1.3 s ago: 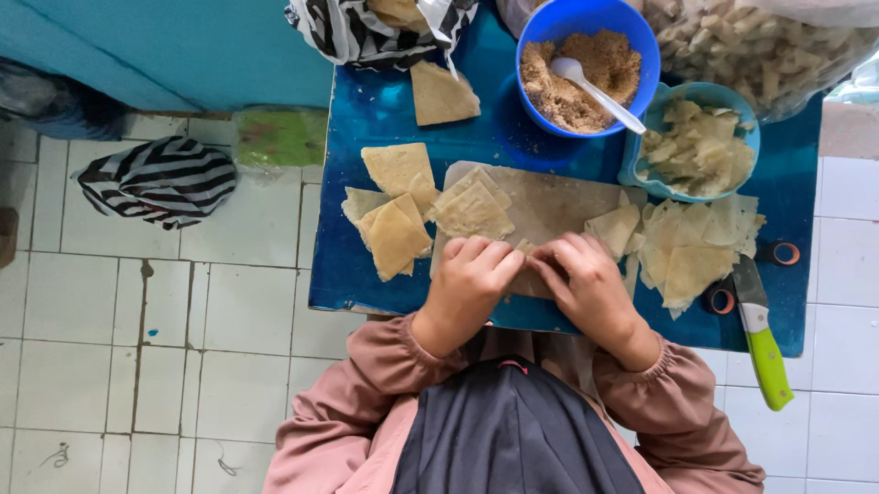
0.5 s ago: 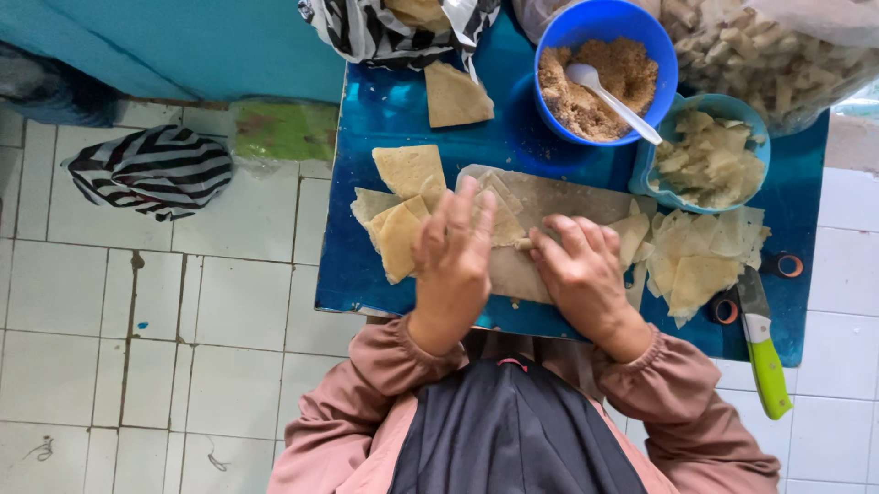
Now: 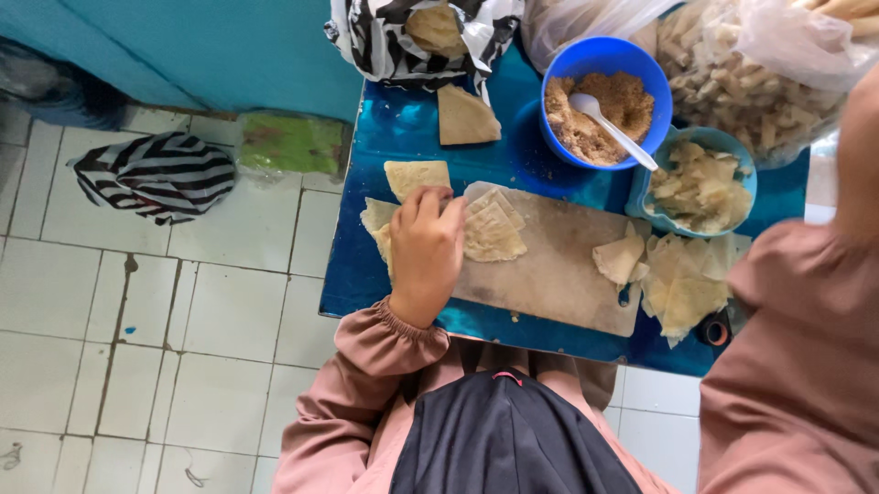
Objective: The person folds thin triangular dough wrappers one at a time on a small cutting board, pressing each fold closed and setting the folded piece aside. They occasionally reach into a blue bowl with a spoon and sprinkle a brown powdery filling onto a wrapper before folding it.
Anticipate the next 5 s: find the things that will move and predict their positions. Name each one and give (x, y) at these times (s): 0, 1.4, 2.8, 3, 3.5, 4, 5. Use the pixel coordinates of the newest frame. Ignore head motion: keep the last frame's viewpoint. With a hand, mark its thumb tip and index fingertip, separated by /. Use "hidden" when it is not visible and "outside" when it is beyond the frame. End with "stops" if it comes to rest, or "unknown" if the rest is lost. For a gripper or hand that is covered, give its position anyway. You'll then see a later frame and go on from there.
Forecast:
white plastic spoon: (614, 130) (608, 127) (592, 284) (578, 303) (646, 112) (600, 132) (600, 132)
thin triangular dough wrapper: (492, 231) (492, 231) (553, 274) (554, 275) (559, 276) (550, 264) (553, 261)
left hand: (463, 219)/(463, 199) (526, 266)/(524, 256) (513, 267)/(515, 248) (516, 267)/(518, 246) (529, 276)/(536, 256) (530, 279)/(526, 267) (525, 290)/(529, 277)

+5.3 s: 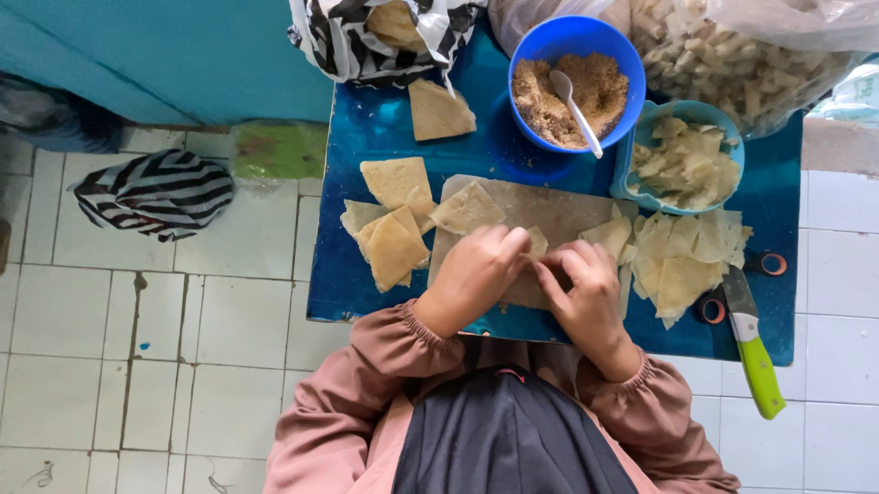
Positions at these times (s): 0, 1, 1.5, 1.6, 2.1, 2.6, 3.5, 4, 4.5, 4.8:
white plastic spoon: (577, 114) (577, 114) (577, 114) (577, 114) (577, 114) (577, 114) (577, 114) (586, 111) (613, 78) (640, 114)
thin triangular dough wrapper: (533, 247) (524, 251) (531, 254) (531, 253) (528, 240) outside hidden hidden hidden hidden
thin triangular dough wrapper: (467, 210) (467, 210) (467, 210) (467, 210) (467, 210) (467, 210) (512, 248) stops
left hand: (521, 262)/(520, 254) (514, 267)/(523, 244) (511, 279)/(520, 262) (511, 283)/(520, 257) (478, 256)/(492, 213) (455, 221)/(452, 193) (489, 238)/(478, 232) (499, 250)/(489, 241) (505, 247)/(500, 237) (504, 248)/(488, 242)
right hand: (538, 265)/(545, 264) (531, 269)/(537, 258) (537, 271)/(540, 261) (540, 276)/(541, 257) (540, 256)/(540, 227) outside (546, 283)/(533, 260) (594, 122)/(596, 110) (649, 55)/(628, 63) (698, 110)/(671, 110)

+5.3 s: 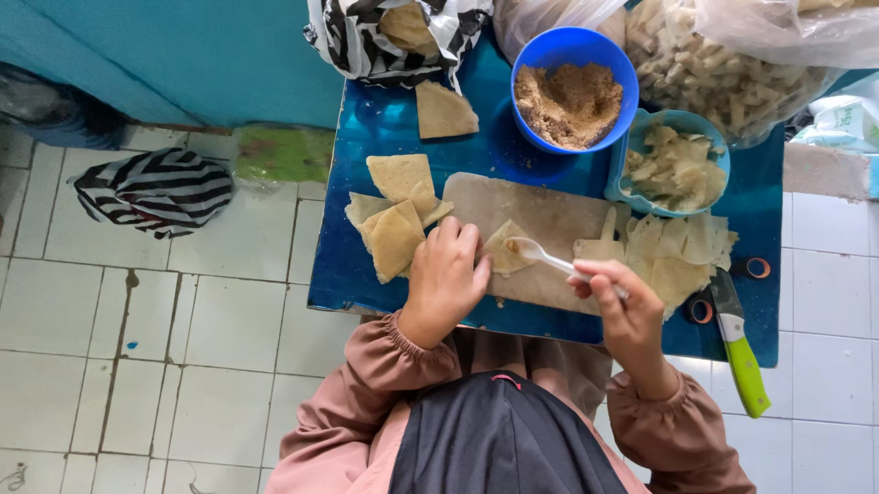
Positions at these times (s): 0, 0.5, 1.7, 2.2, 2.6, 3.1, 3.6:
white plastic spoon: (566, 266) (570, 248) (581, 116) stops
left hand: (489, 257)/(475, 249) (501, 256)/(488, 251) (506, 261)/(503, 248) (492, 272)/(502, 256) (498, 255)/(499, 250) (504, 243)/(496, 238) (493, 262)/(505, 244)
right hand: (596, 277)/(580, 264) (587, 276)/(586, 265) (522, 261)/(522, 252) (520, 260)/(523, 255) (524, 259)/(521, 249) (517, 247)/(523, 242) (508, 258)/(514, 245)

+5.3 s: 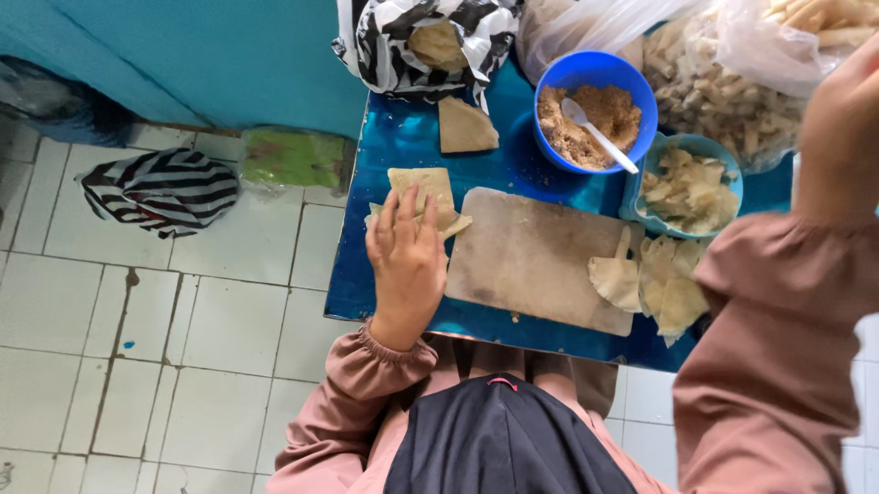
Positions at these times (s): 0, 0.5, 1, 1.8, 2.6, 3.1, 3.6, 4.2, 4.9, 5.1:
stack of triangular dough wrappers: (466, 128) (462, 126) (503, 220) (541, 296) (547, 284) (549, 278) (524, 272) (587, 288) (567, 290) (541, 285)
left hand: (435, 238)/(428, 196) (429, 242)/(419, 211) (503, 263)/(481, 194) (527, 293)/(537, 255) (528, 289)/(553, 251) (548, 303)/(558, 280) (516, 277)/(531, 257) (536, 298)/(543, 270) (521, 286)/(533, 278) (503, 277)/(523, 266)

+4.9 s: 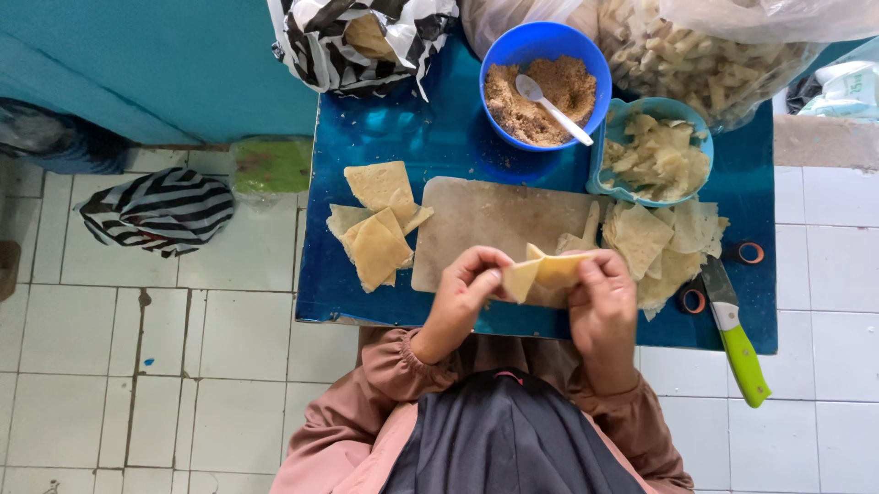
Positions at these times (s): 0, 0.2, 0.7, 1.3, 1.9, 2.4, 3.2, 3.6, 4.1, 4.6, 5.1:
stack of triangular dough wrappers: (543, 272) (515, 269) (508, 267) (515, 269) (473, 290) (512, 285) (516, 283) (461, 263) (461, 264) (475, 240) (458, 205)
yellowish triangular dough wrappers: hidden (614, 265) (619, 234) stops
thin translucent dough wrapper: hidden hidden hidden hidden hidden hidden hidden (538, 250) (605, 216) (592, 209) (592, 209)
left hand: (499, 271)/(510, 262) (479, 264)/(499, 251) (494, 262)/(502, 249) (514, 279)/(507, 261) (479, 267)/(488, 258) (514, 277)/(514, 273) (508, 273)/(508, 271) (432, 244)/(438, 233) (460, 244)/(457, 238) (463, 247)/(462, 228) (450, 211)/(443, 196)
right hand: (589, 264)/(583, 259) (656, 260)/(649, 260) (539, 286)/(555, 268) (532, 282)/(529, 281) (564, 273)/(565, 265) (538, 276)/(535, 271) (550, 271)/(542, 269) (581, 249)/(563, 237) (595, 250)/(601, 222) (500, 238)/(497, 225) (476, 210)/(480, 175)

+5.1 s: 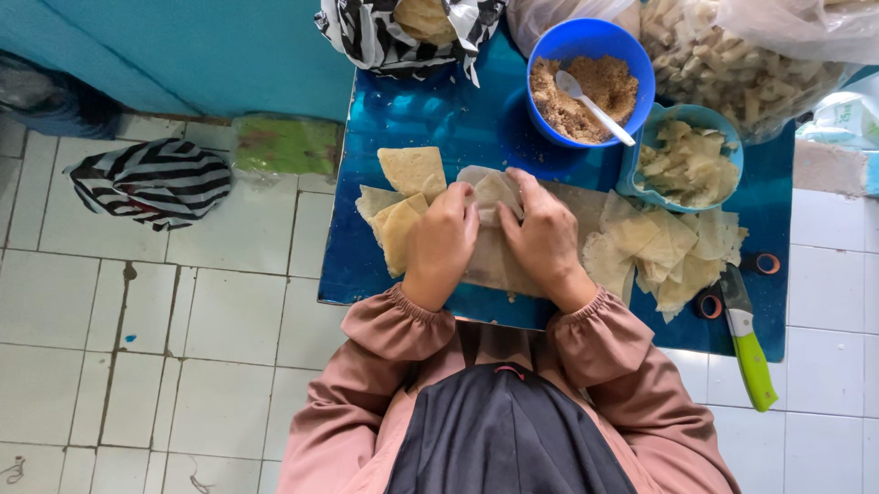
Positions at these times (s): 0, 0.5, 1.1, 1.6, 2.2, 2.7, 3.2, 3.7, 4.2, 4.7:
stack of triangular dough wrappers: (492, 196) (473, 230) (489, 224) (489, 211) stops
thin translucent dough wrapper: (619, 213) (619, 213) (619, 213) (619, 213) (619, 213) (619, 213) (639, 219) (563, 269) (563, 262) (543, 263)
left hand: (476, 203)/(469, 188) (471, 203)/(466, 183) (484, 241)/(482, 232) (474, 212)/(476, 200) (474, 209)/(470, 189) (470, 215)/(466, 212) (514, 242)/(520, 229) (545, 252)/(565, 242) (539, 265)/(545, 250) (526, 256)/(526, 236)
right hand: (501, 204)/(509, 170) (484, 244)/(480, 231) (514, 227)/(513, 221) (508, 215)/(513, 195) (507, 217)/(509, 214) (583, 234)/(581, 223) (659, 224)/(652, 220) (588, 287)/(590, 268) (564, 270)/(571, 266) (601, 280)/(609, 275)

